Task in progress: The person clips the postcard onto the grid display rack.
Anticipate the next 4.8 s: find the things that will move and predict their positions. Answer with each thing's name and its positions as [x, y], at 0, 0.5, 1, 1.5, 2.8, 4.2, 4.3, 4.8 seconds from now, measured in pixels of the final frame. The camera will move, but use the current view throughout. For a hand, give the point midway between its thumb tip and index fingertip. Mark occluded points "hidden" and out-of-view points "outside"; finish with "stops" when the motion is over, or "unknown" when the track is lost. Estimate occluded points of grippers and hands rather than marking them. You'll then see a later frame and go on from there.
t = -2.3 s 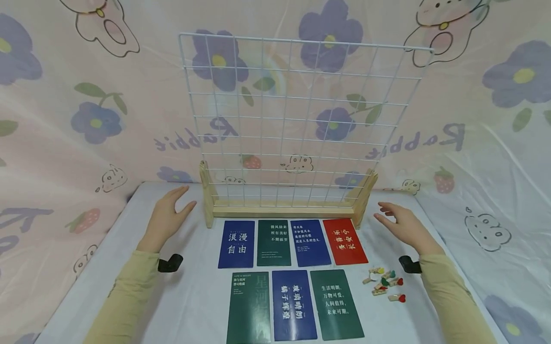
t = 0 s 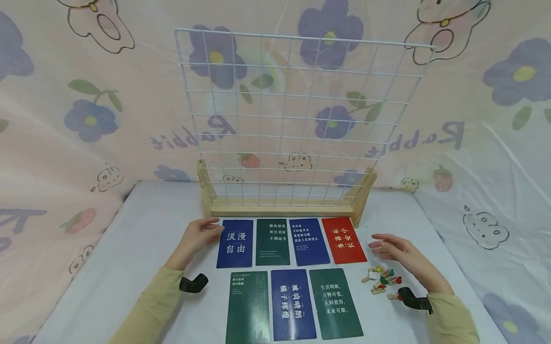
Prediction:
right hand: [379, 241] [379, 246] [378, 248] [379, 249] [382, 250] [381, 256] [381, 258] [380, 268]

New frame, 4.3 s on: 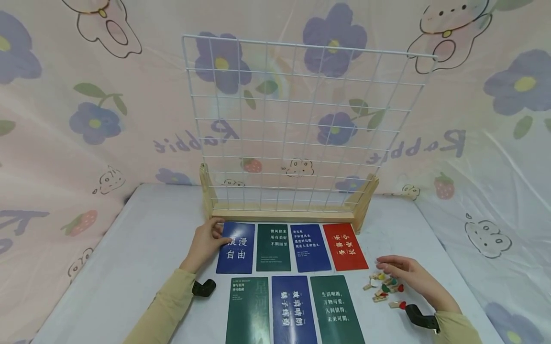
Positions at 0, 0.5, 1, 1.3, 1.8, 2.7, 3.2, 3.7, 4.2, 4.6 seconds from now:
blue postcard reading 浪漫自由: [236, 247] [234, 245] [235, 243] [234, 244] [233, 243] [233, 238] [233, 237] [232, 234] [233, 230] [234, 228]
wooden clip with yellow heart: [379, 276] [379, 276] [377, 277] [376, 276] [376, 275] [377, 265] [376, 258] [370, 247] [354, 240] [346, 234]
left hand: [229, 232] [226, 232] [227, 231] [226, 232] [225, 229] [223, 226] [223, 224] [221, 221] stops
right hand: [382, 264] [381, 275] [380, 277] [380, 278] [380, 277] [381, 267] [377, 260] [371, 248] [360, 236] [350, 233]

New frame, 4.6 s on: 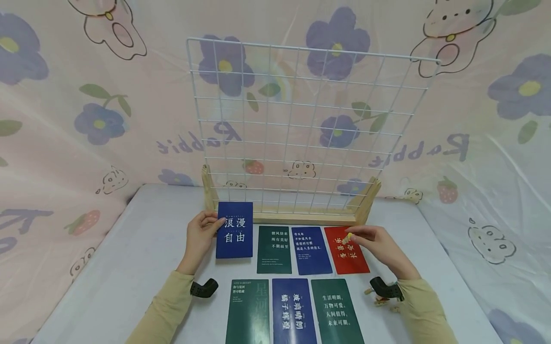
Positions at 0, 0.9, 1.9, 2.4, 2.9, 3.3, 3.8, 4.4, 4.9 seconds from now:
blue postcard reading 浪漫自由: [235, 229] [239, 225] [242, 219] [243, 216] [244, 216] [244, 213] [240, 206] [245, 197] [246, 183]
wooden clip with yellow heart: [348, 237] [325, 231] [322, 214] [318, 204] [309, 197] [307, 193] [302, 190] [301, 175] [296, 163]
left hand: [223, 218] [227, 213] [230, 205] [230, 201] [234, 201] [232, 199] [227, 192] [231, 183] [229, 170]
right hand: [351, 236] [329, 229] [325, 212] [321, 203] [312, 195] [310, 191] [307, 187] [305, 173] [300, 160]

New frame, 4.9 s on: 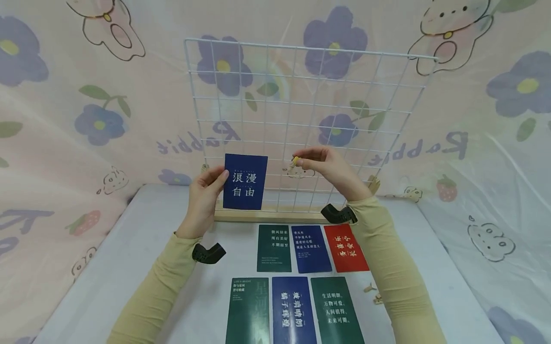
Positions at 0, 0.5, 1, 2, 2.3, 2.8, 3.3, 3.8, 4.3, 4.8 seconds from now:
blue postcard reading 浪漫自由: [244, 183] [240, 166] [231, 147] [230, 122] [231, 117] [232, 111] [231, 108] stops
wooden clip with yellow heart: [294, 162] [289, 145] [283, 131] [275, 103] [275, 92] [265, 92] [255, 79] [247, 68] [242, 66] [233, 65]
left hand: [228, 170] [222, 154] [212, 135] [210, 108] [210, 103] [211, 96] [212, 92] [212, 91] [211, 88] [209, 88]
right hand: [298, 159] [292, 140] [287, 126] [280, 99] [279, 87] [271, 86] [260, 73] [253, 62] [249, 60] [237, 57]

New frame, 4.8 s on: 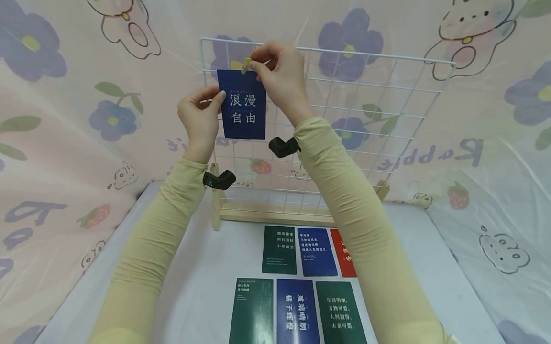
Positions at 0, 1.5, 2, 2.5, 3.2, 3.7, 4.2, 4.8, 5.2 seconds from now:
left hand: [222, 87] [223, 87] [224, 86] [221, 89] [218, 111] [237, 147] [249, 176] [264, 211] [270, 226]
right hand: [252, 58] [246, 58] [250, 64] [261, 82] [278, 116] [301, 155] [321, 181] [350, 213] [363, 231]

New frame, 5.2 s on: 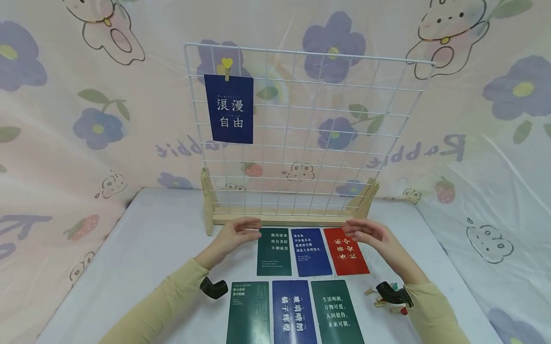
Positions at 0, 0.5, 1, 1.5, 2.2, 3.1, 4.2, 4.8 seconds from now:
right hand: [354, 229] [366, 246] [375, 257] [385, 263] [392, 263] [402, 271] stops

